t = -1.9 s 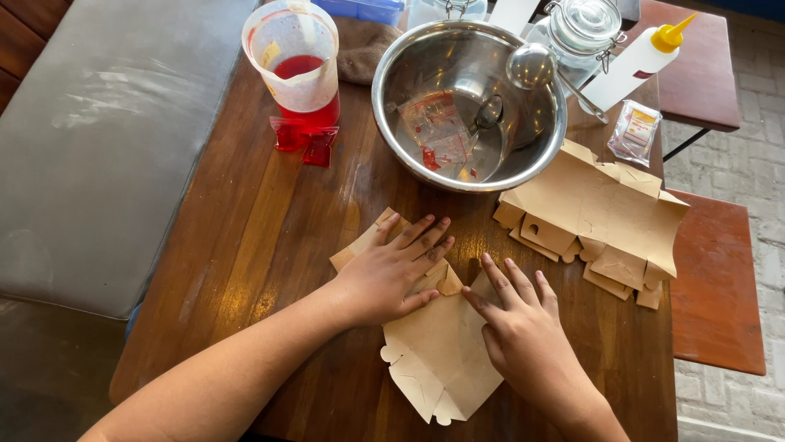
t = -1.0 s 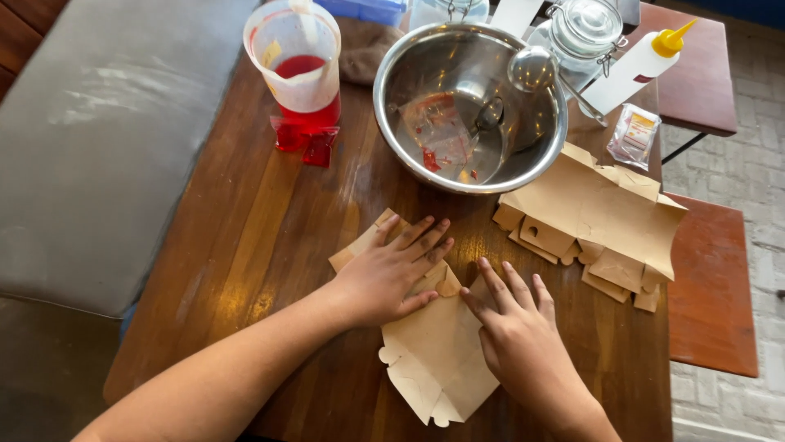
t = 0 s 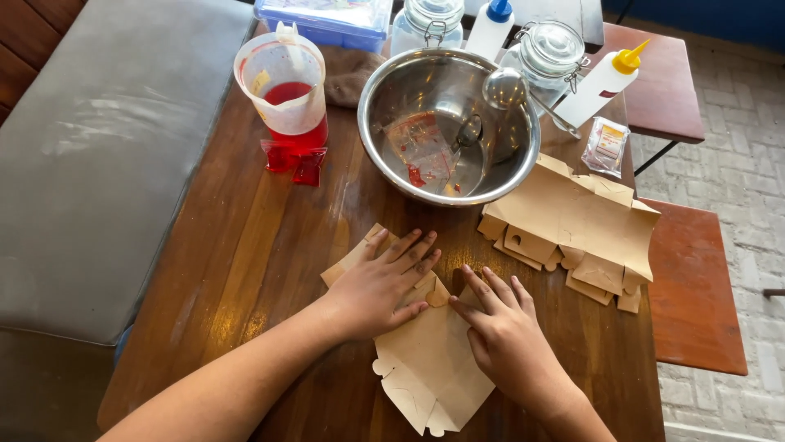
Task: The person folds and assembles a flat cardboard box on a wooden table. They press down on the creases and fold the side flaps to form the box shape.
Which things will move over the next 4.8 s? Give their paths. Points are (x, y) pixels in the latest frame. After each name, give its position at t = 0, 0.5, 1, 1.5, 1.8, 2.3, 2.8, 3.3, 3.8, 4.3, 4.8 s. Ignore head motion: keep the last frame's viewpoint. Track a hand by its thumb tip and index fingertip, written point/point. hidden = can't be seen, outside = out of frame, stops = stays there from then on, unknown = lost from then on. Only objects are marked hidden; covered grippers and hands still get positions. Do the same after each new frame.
right hand: (477, 327)/(451, 303) (474, 325)/(452, 303) (479, 326)/(450, 300) (466, 322)/(438, 285) (465, 322)/(437, 284) (477, 318)/(447, 299) (476, 315)/(449, 302) (475, 319)/(449, 299) (466, 321)/(442, 287) (466, 325)/(443, 290) (472, 324)/(450, 299)

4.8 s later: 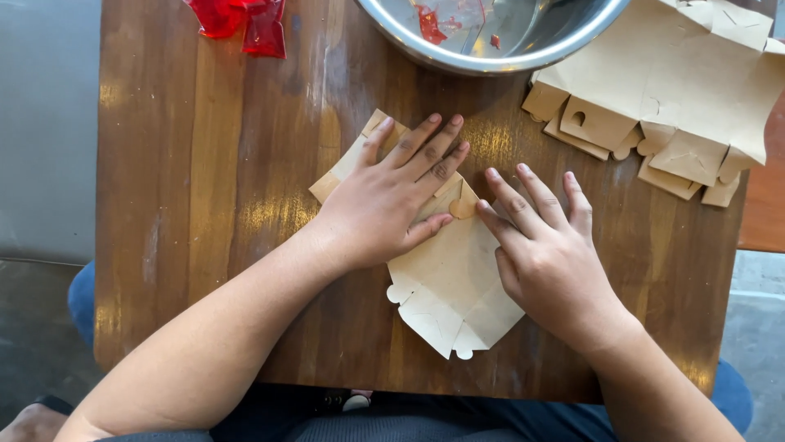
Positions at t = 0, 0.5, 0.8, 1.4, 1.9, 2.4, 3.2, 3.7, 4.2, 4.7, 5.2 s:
right hand: (509, 236)/(480, 207) (506, 233)/(474, 197) (507, 233)/(475, 197) (509, 237)/(477, 200) (474, 230)/(462, 180) (496, 252)/(482, 211) (474, 234)/(465, 183) (475, 234)/(463, 183) (481, 233)/(468, 190) (481, 234)/(472, 192) (487, 243)/(481, 207)

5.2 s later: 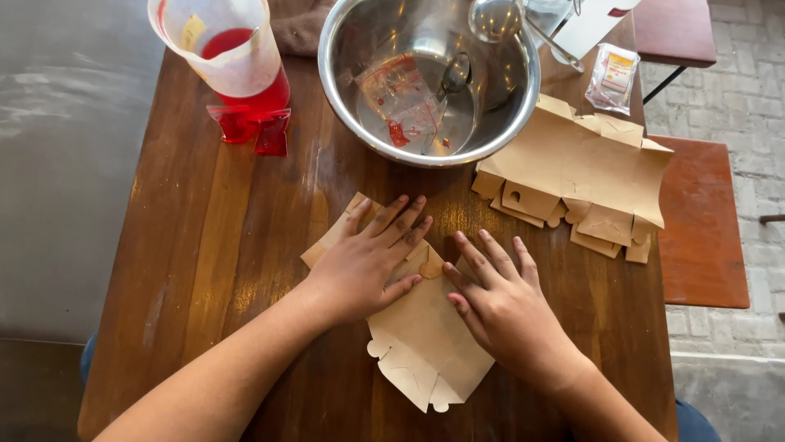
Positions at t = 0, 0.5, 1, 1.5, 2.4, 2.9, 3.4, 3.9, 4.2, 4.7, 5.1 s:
right hand: (451, 298)/(444, 268) (433, 299)/(430, 251) (443, 305)/(440, 263) (448, 301)/(439, 265) (448, 308)/(442, 271) (438, 297)/(431, 254) (447, 300)/(442, 268) (440, 302)/(434, 256) (450, 305)/(441, 269) (446, 302)/(440, 267) (439, 295)/(432, 257)

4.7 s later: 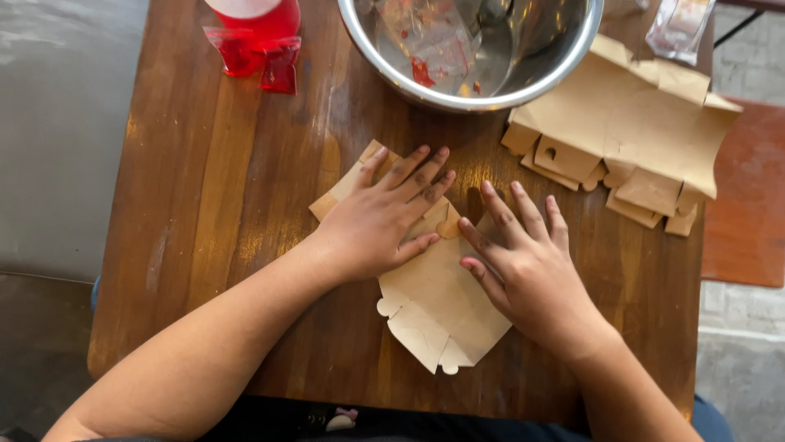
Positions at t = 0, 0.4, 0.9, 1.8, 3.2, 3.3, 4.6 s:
left hand: (440, 240)/(452, 175) (440, 240)/(452, 175) (440, 240)/(451, 176) (440, 241)/(452, 177) (439, 240)/(452, 177) (439, 240)/(452, 176) (427, 219)/(444, 188)
right hand: (465, 265)/(461, 227) (457, 257)/(452, 216) (459, 264)/(456, 218) (468, 259)/(457, 225) (455, 292)/(450, 215) (457, 303)/(450, 217) (452, 258)/(448, 209)

